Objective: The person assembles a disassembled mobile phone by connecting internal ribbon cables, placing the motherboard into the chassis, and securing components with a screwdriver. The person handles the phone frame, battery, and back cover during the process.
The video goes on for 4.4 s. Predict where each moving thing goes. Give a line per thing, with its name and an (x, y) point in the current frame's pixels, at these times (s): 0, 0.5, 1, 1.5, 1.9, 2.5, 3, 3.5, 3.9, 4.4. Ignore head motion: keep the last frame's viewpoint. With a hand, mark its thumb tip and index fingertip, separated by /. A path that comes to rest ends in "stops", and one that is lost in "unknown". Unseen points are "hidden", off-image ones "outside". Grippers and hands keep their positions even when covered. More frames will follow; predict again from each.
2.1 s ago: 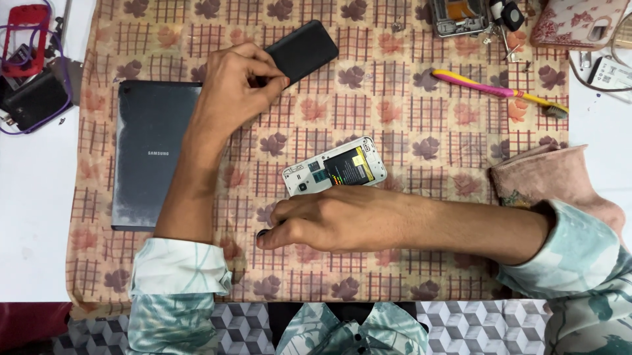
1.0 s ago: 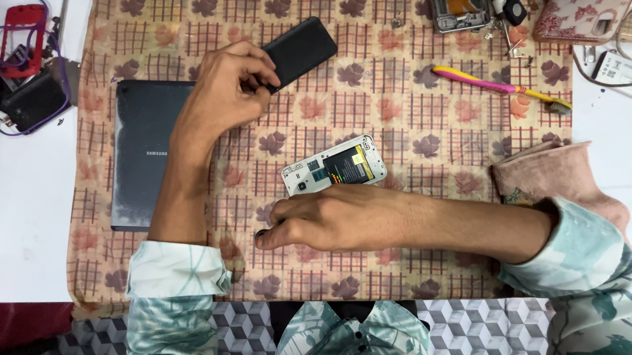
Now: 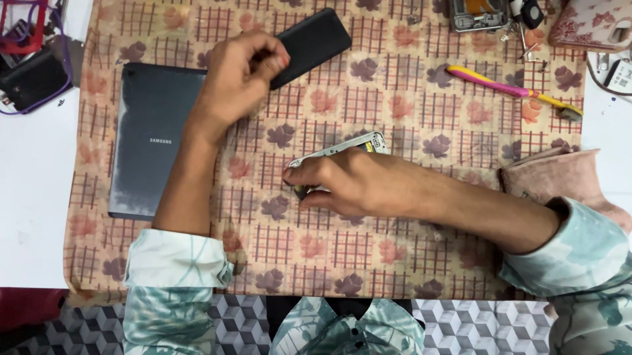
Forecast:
black and green screwdriver: (298, 187) (287, 190) (356, 94) (371, 60) (365, 69) (362, 72) (365, 93) (392, 60) (334, 133) (350, 107)
left hand: (279, 62)/(281, 61) (271, 50)/(269, 50) (280, 53)/(279, 41) (291, 66)/(271, 28) (291, 66)/(271, 30) (294, 66)/(274, 29) (298, 63)/(279, 42) (302, 79)/(310, 40) (311, 79)/(309, 56) (309, 82)/(306, 65)
right hand: (302, 203)/(303, 176) (300, 204)/(298, 175) (342, 105)/(381, 65) (368, 62)/(383, 47) (363, 70)/(377, 58) (362, 71)/(373, 62) (355, 83)/(376, 79) (367, 69)/(416, 7) (320, 150)/(336, 101) (340, 125)/(354, 67)

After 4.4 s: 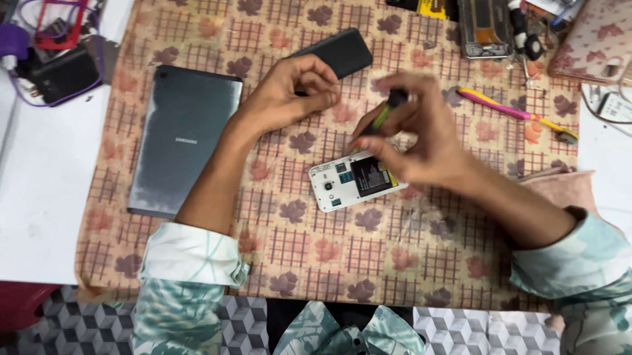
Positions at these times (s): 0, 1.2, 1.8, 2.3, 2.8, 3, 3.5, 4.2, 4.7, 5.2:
black and green screwdriver: (379, 118) (402, 103) (411, 104) (403, 112) (380, 115) (377, 124) (401, 118) (403, 118) (407, 116) (397, 121)
left hand: (336, 100)/(333, 85) (338, 104)/(338, 88) (335, 104)/(337, 87) (339, 113)/(335, 97) (344, 120)/(328, 109) (342, 122)/(330, 110) (341, 118)/(330, 106) (346, 110)/(336, 104) stops
right hand: (367, 135)/(387, 84) (400, 123)/(407, 75) (407, 125)/(417, 89) (400, 127)/(403, 89) (388, 129)/(365, 90) (389, 135)/(363, 104) (401, 137)/(409, 100) (406, 133)/(405, 109) (408, 128)/(414, 105) (398, 138)/(408, 117)

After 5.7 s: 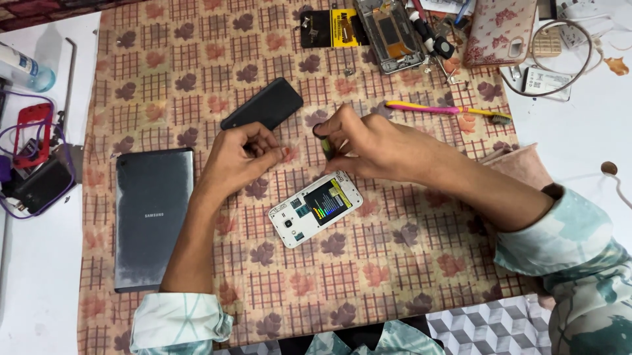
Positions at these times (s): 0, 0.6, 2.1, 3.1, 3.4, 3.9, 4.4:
left hand: (281, 156)/(274, 151) (283, 155)/(277, 150) (283, 156)/(275, 153) (297, 165)/(287, 156) (336, 230)/(304, 171) (323, 224)/(303, 175) (311, 216)/(312, 164)
right hand: (335, 163)/(336, 132) (320, 160)/(322, 128) (338, 165)/(329, 138) (340, 173)/(299, 169) (346, 166)/(311, 139) (339, 164)/(316, 131) (337, 180)/(300, 186)

